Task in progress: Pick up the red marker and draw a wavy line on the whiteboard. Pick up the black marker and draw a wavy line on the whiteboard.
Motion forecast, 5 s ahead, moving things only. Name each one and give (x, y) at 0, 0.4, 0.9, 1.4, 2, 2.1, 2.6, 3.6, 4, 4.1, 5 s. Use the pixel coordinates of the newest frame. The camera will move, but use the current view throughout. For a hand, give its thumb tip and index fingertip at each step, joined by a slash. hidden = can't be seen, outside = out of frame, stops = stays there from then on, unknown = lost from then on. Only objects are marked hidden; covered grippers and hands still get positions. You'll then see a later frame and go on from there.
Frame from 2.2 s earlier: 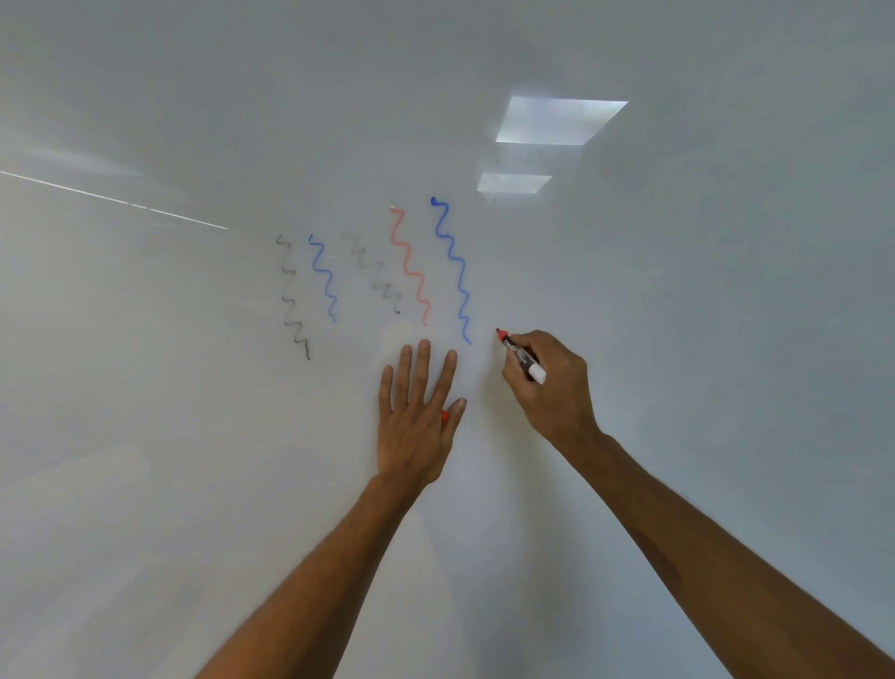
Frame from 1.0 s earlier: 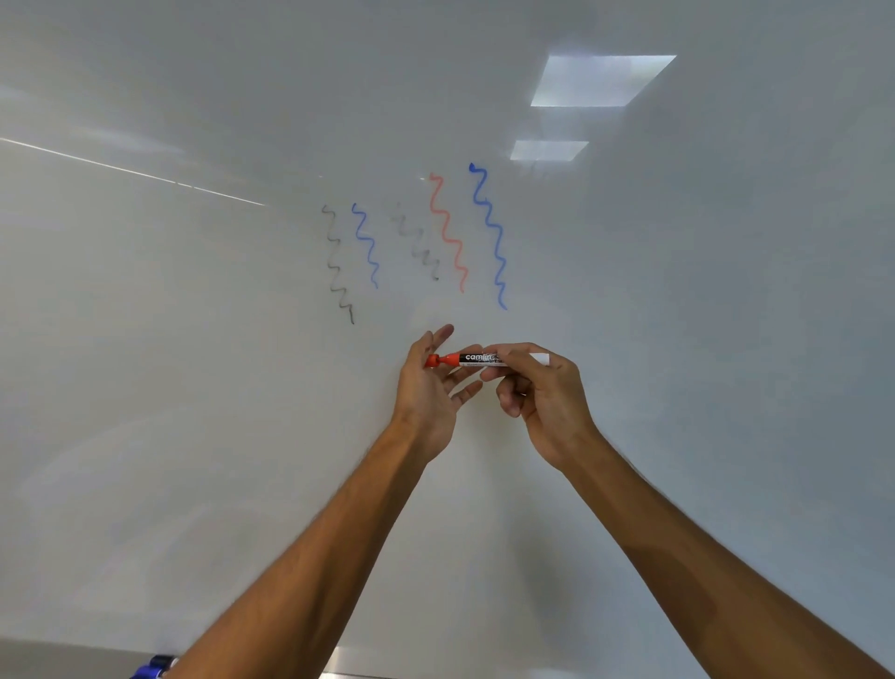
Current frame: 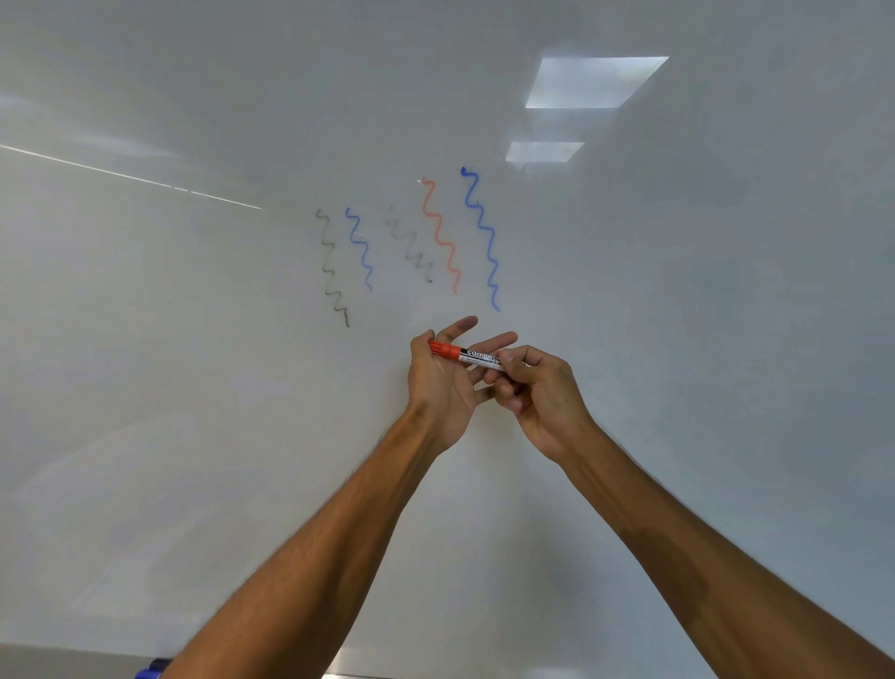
red marker: (478, 358) (480, 360) (571, 435) (765, 598) outside outside outside outside outside outside hidden
left hand: (437, 333)/(481, 328) (431, 335)/(475, 352) (526, 407)/(529, 413) (718, 570)/(713, 561) outside outside outside outside outside outside outside
right hand: (501, 359)/(489, 364) (504, 359)/(495, 366) (591, 452)/(594, 443) (811, 653)/(812, 644) outside outside outside outside outside outside outside

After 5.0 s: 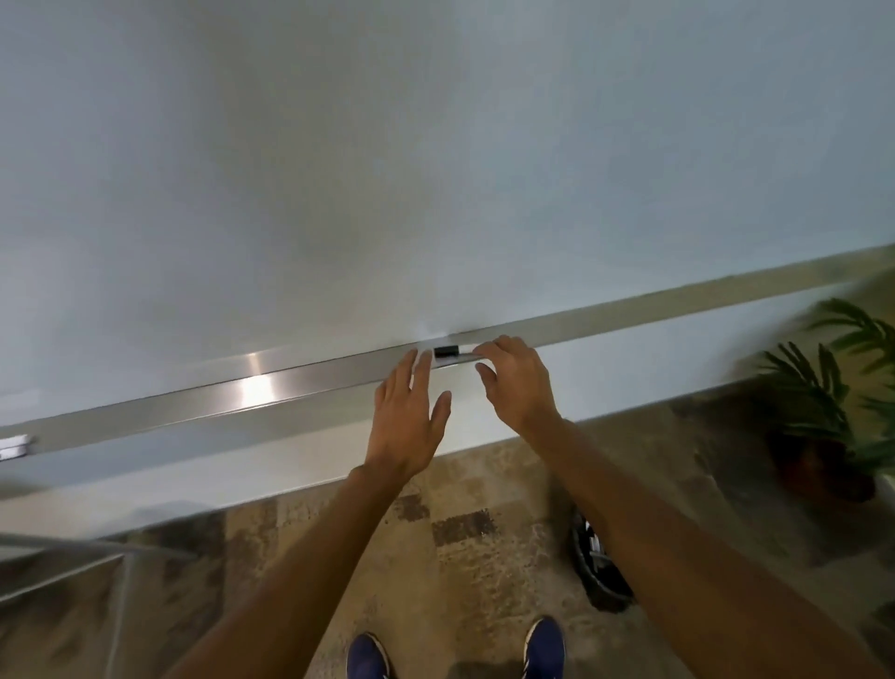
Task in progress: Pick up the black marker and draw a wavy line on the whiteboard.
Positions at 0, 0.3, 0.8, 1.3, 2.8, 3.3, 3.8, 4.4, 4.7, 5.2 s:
black marker: (466, 350) (462, 351) (458, 349) (371, 331) outside hidden hidden hidden hidden hidden
left hand: (443, 388)/(421, 350) (404, 380)/(382, 346) (397, 375)/(376, 344) (329, 320)/(340, 313) outside unknown
right hand: (482, 367)/(479, 354) (471, 353)/(463, 344) (472, 360)/(459, 344) (367, 326)/(353, 322) unknown

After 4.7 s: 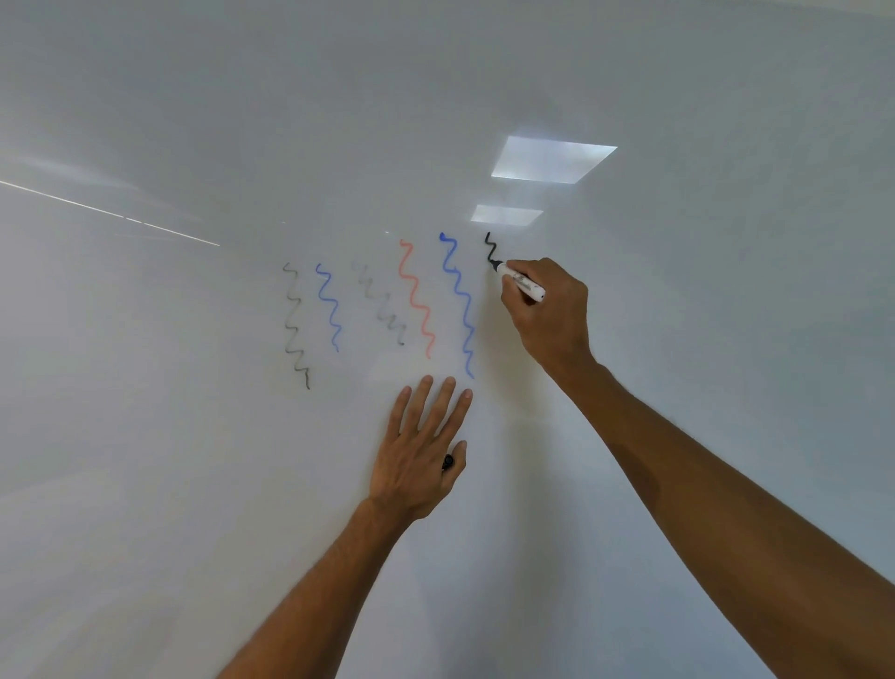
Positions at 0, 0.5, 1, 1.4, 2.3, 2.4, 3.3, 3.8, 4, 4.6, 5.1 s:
black marker: (522, 281) (525, 339) (549, 379) (522, 433) (491, 461) (486, 466) (490, 471) (426, 505) (375, 556) outside outside
left hand: (459, 441)/(460, 390) (458, 441)/(460, 390) (468, 433)/(457, 386) (402, 403)/(444, 408) (437, 419)/(469, 435) (441, 420)/(455, 446) (441, 465)/(436, 468) (376, 491)/(367, 494) (323, 536)/(312, 541) (157, 672)/(153, 677) outside
right hand: (510, 280)/(512, 265) (520, 337)/(521, 321) (537, 377)/(533, 366) (525, 433)/(516, 432) (493, 464)/(485, 457) (494, 471)/(484, 463) (506, 471)/(504, 474) (448, 521)/(446, 511) (395, 580)/(399, 569) outside outside

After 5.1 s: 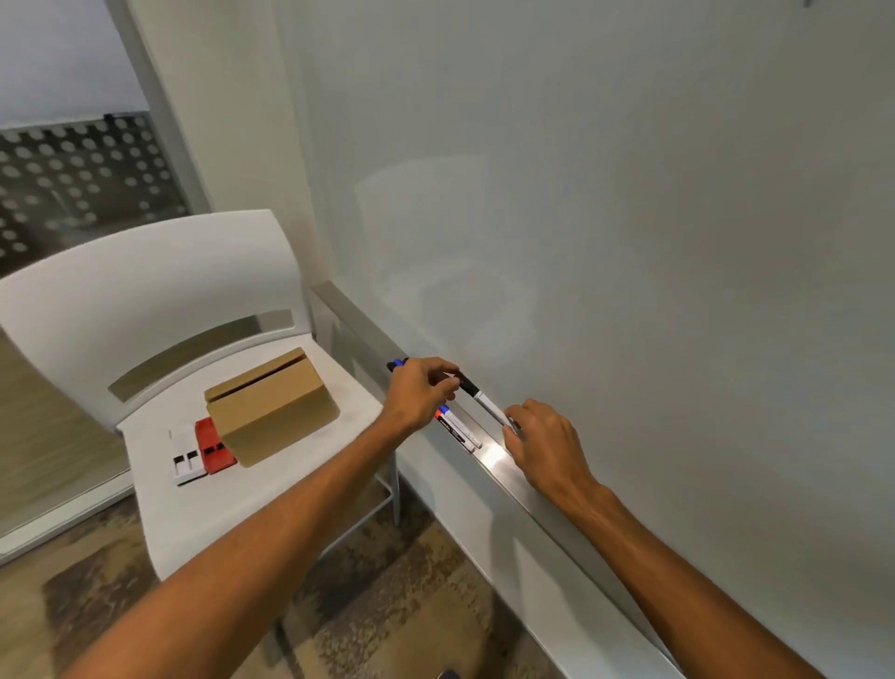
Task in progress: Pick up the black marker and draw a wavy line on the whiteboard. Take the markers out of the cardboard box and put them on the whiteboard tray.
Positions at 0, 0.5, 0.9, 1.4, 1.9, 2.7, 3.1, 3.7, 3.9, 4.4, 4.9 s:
black marker: (487, 402) (467, 414) (461, 411) (456, 410) (456, 408) (453, 404) (453, 404) (453, 404) (453, 404) hidden hidden
cardboard box: (271, 406) (271, 406) (271, 406) (271, 406) (271, 406) (271, 406) (271, 406) (271, 406) (257, 392) stops
left hand: (456, 381)/(455, 372) (438, 403)/(434, 385) (433, 406)/(431, 390) (428, 405)/(428, 393) (430, 411)/(430, 399) (408, 408)/(406, 393) (336, 404)/(331, 387) (223, 402)/(214, 388) (212, 399)/(199, 392) (188, 377)/(192, 384) (225, 373)/(212, 361)
right hand: (509, 430)/(509, 426) (506, 464)/(496, 448) (484, 462)/(483, 438) (479, 463)/(480, 439) (471, 456)/(477, 434) (446, 434)/(458, 416) (377, 397)/(383, 387) (279, 377)/(281, 363) (278, 382)/(283, 360) (281, 346)/(288, 345) (291, 400)/(285, 374)

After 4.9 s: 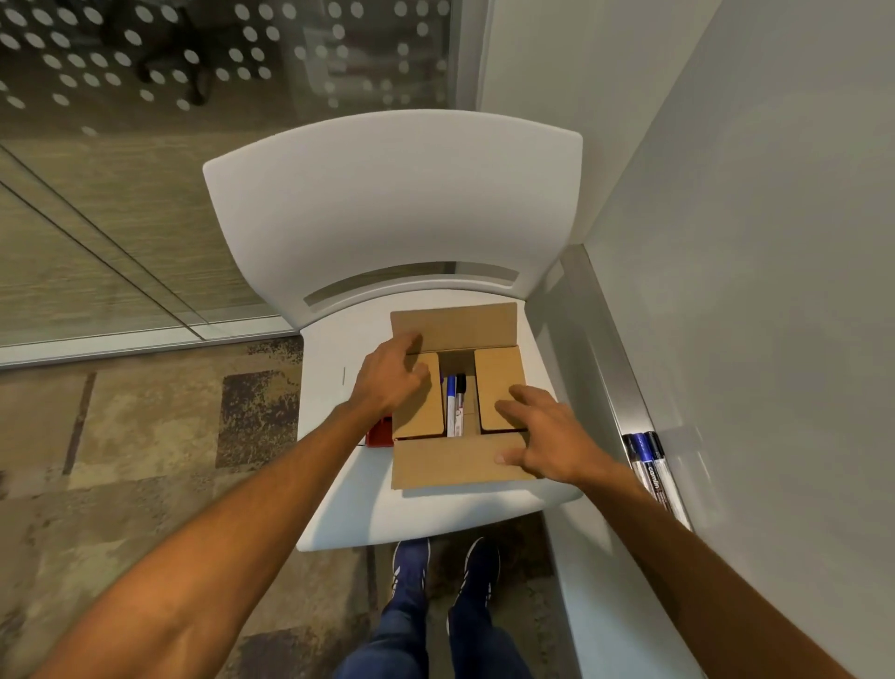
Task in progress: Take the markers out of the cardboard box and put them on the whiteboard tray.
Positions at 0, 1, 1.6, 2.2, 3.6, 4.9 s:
black marker: (460, 402) (460, 402) (460, 402) (460, 402) (460, 406) (486, 369)
blue marker with black label: (450, 405) (450, 405) (450, 405) (450, 405) (450, 405) (475, 371)
blue marker with white barrel: hidden (424, 405) (424, 405) (424, 405) (440, 406) (465, 370)
left hand: (427, 363)/(417, 333) (433, 376)/(416, 327) (401, 397)/(399, 369) (405, 409)/(400, 393) (436, 399)/(433, 387) (466, 367)/(470, 361)
right hand: (493, 452)/(496, 399) (463, 410)/(466, 381) (516, 403)/(520, 381) (522, 411)/(529, 404) (458, 396)/(467, 388) (482, 362)/(480, 363)

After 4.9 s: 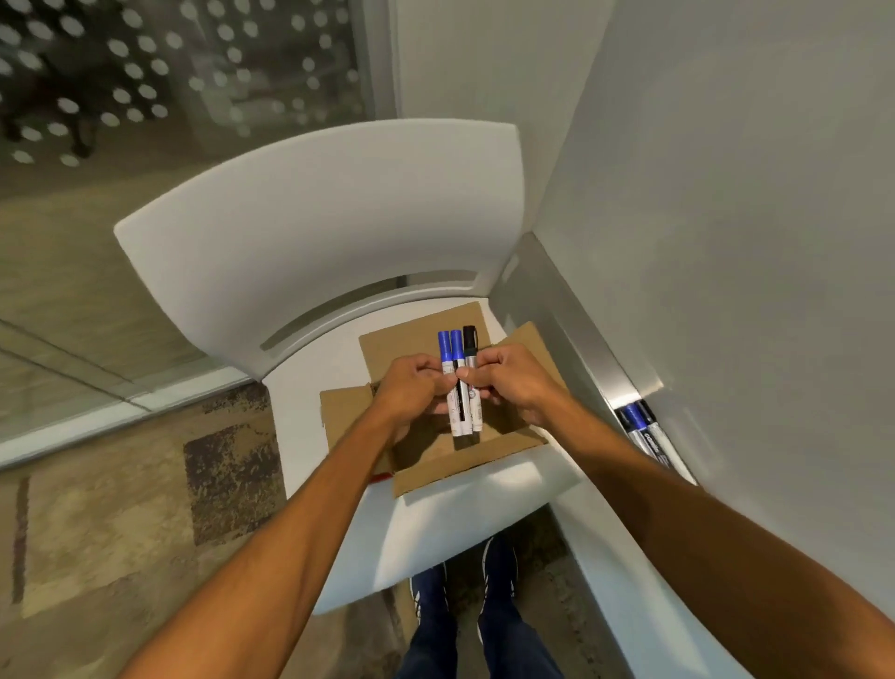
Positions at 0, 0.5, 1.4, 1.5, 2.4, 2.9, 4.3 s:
black marker: (474, 378) (619, 418) (788, 627) (793, 635) (786, 674) (788, 669) outside
blue marker with black label: (463, 382) (604, 421) (773, 637) (780, 644) (768, 667) (768, 677) (787, 653)
blue marker with white barrel: (452, 384) (589, 422) (760, 632) (768, 642) (754, 674) (750, 674) outside
left hand: (452, 381)/(455, 373) (593, 438)/(593, 415) (781, 647)/(776, 636) (791, 662)/(784, 653) outside/(761, 667) outside/(760, 675) outside
right hand: (468, 372)/(466, 374) (598, 422)/(621, 408) (805, 648)/(793, 622) (815, 664)/(795, 633) outside outside outside

